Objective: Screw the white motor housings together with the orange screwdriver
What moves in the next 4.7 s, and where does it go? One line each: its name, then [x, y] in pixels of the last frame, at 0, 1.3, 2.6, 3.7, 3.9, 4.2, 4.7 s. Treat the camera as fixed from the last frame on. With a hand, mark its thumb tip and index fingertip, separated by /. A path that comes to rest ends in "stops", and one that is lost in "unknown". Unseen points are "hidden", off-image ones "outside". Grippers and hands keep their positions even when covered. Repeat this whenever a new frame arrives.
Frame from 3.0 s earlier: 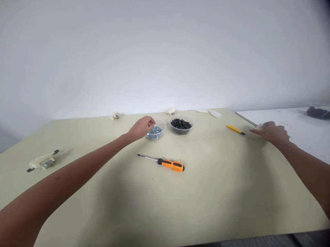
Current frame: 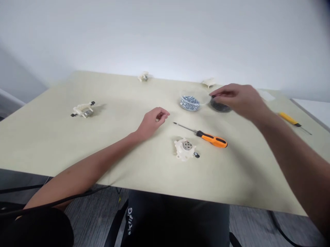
small black plastic clip: [213, 96] [180, 130] [187, 128] [180, 129] [175, 138] [176, 140] [175, 142]
left hand: [165, 116]/[168, 117] [179, 132]/[178, 131] [181, 132]/[182, 130] [177, 129]/[180, 129] [174, 135]/[176, 137] [175, 139]/[176, 141] [175, 141]/[176, 142]
right hand: [216, 98]/[213, 96] [182, 134]/[183, 128] [190, 127]/[185, 123] [181, 149]/[181, 127] [179, 152]/[181, 132] [180, 145]/[179, 138] [180, 147]/[181, 142]

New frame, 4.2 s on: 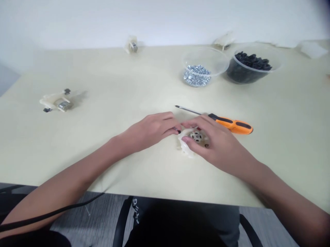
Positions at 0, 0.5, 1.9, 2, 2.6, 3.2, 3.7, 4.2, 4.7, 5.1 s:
white motor housing: [193, 141] [194, 140] [197, 145] [198, 146] [198, 148] [199, 151] [199, 150] [199, 150] [200, 147] [201, 146]
small black plastic clip: [179, 131] [178, 133] [182, 138] [182, 138] [180, 138] [182, 139] stops
left hand: [177, 131]/[179, 131] [177, 133]/[179, 133] [177, 134]/[180, 139] [177, 134]/[180, 139] [176, 123]/[184, 122] [179, 124]/[181, 131] [178, 133]/[179, 137] [179, 135]/[180, 138] [178, 135]/[183, 138] [178, 134]/[183, 138]
right hand: [184, 139]/[183, 128] [186, 140]/[185, 133] [191, 145]/[187, 144] [191, 145]/[187, 145] [193, 149]/[188, 146] [194, 149]/[191, 148] [194, 148]/[190, 146] [193, 148]/[190, 146] [193, 149]/[190, 140] [193, 149]/[192, 138]

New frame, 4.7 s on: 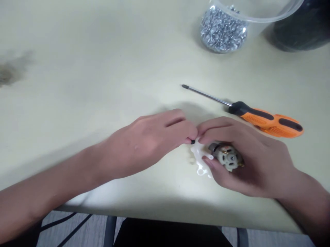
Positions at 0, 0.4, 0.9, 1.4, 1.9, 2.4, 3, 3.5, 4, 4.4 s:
left hand: [184, 138]/[190, 141] [184, 138]/[191, 142] [187, 138]/[190, 140] [187, 136]/[190, 138] [192, 144]/[188, 140] [194, 145]/[191, 144] [196, 146]/[191, 147] [193, 147]/[192, 148] [186, 143]/[193, 144] [186, 135]/[188, 135]
right hand: [204, 159]/[204, 149] [204, 159]/[207, 146] [204, 157]/[200, 147] [205, 158]/[202, 153] [203, 157]/[198, 151] [203, 160]/[199, 149] [202, 159]/[197, 145] [202, 158]/[197, 144] [203, 155]/[198, 141] [203, 155]/[197, 140]

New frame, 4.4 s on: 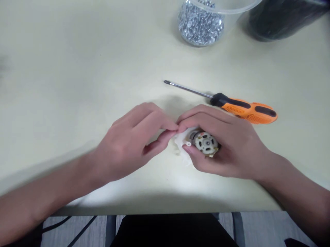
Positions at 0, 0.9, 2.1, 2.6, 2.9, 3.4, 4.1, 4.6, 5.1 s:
white motor housing: [199, 143] [199, 143] [197, 146] [197, 151] [197, 150] [197, 149] [197, 148] [199, 145] [198, 145]
small silver screw: hidden hidden [149, 105] [152, 105] [154, 107] [158, 112] [164, 121] hidden hidden
left hand: [169, 129]/[171, 128] [170, 134]/[170, 133] [155, 113]/[151, 91] [148, 107]/[149, 108] [156, 120]/[159, 122] [159, 123]/[161, 130] [164, 120]/[172, 124] [169, 123]/[179, 127] [172, 126]/[180, 130]
right hand: [186, 146]/[180, 133] [186, 148]/[186, 127] [187, 143]/[183, 142] [186, 148]/[184, 144] [188, 146]/[185, 144] [188, 146]/[184, 143] stops

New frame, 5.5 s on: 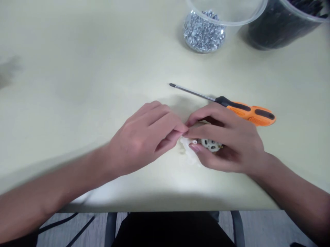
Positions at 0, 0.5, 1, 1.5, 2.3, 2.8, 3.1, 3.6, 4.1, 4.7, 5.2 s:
white motor housing: [202, 144] [202, 144] [202, 145] [202, 145] [202, 143] [203, 141] [203, 141] [203, 140] [198, 152] [199, 156] [202, 154]
left hand: [176, 129]/[182, 136] [177, 134]/[177, 145] [176, 133]/[174, 145] [177, 137]/[175, 146] [177, 135]/[176, 138] [176, 136]/[176, 138] [177, 138]/[177, 137] [176, 132]/[179, 132] [178, 131]/[180, 131] [180, 135]/[179, 136] [181, 137]/[184, 134]
right hand: [192, 141]/[190, 142] [192, 142]/[192, 144] [192, 139]/[190, 142] [192, 140]/[191, 142] [190, 142]/[189, 136] [189, 143]/[191, 131] [190, 142]/[190, 129] [188, 140]/[192, 122] [197, 140]/[192, 141] [199, 141]/[191, 145] [203, 136]/[194, 140]

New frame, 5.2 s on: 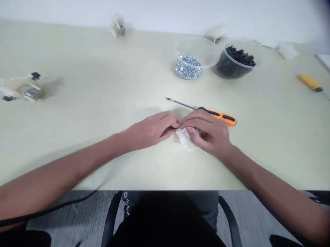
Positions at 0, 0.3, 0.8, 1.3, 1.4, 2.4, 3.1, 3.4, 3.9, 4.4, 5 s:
white motor housing: [187, 137] [188, 133] [190, 130] [187, 135] [186, 136] [188, 122] [185, 126] stops
small black plastic clip: [175, 128] [175, 125] [173, 124] [173, 123] [172, 123] [173, 113] [169, 103] [168, 103] [169, 100] [170, 102] [172, 102]
left hand: [175, 131]/[177, 130] [174, 128]/[177, 126] [175, 129]/[177, 124] [175, 127]/[175, 124] [174, 126]/[175, 124] [175, 115]/[173, 111] [171, 101]/[168, 104] [167, 94]/[168, 104] [168, 96]/[170, 100] [174, 108]/[172, 100] [172, 105]/[172, 101]
right hand: [188, 129]/[183, 132] [190, 123]/[184, 125] [190, 115]/[186, 120] [189, 126]/[183, 126] [181, 134]/[180, 128] [179, 127]/[180, 109] [176, 102]/[168, 100] [176, 101]/[170, 98] [178, 106]/[177, 104] [182, 103]/[181, 102] [180, 104]/[178, 102]

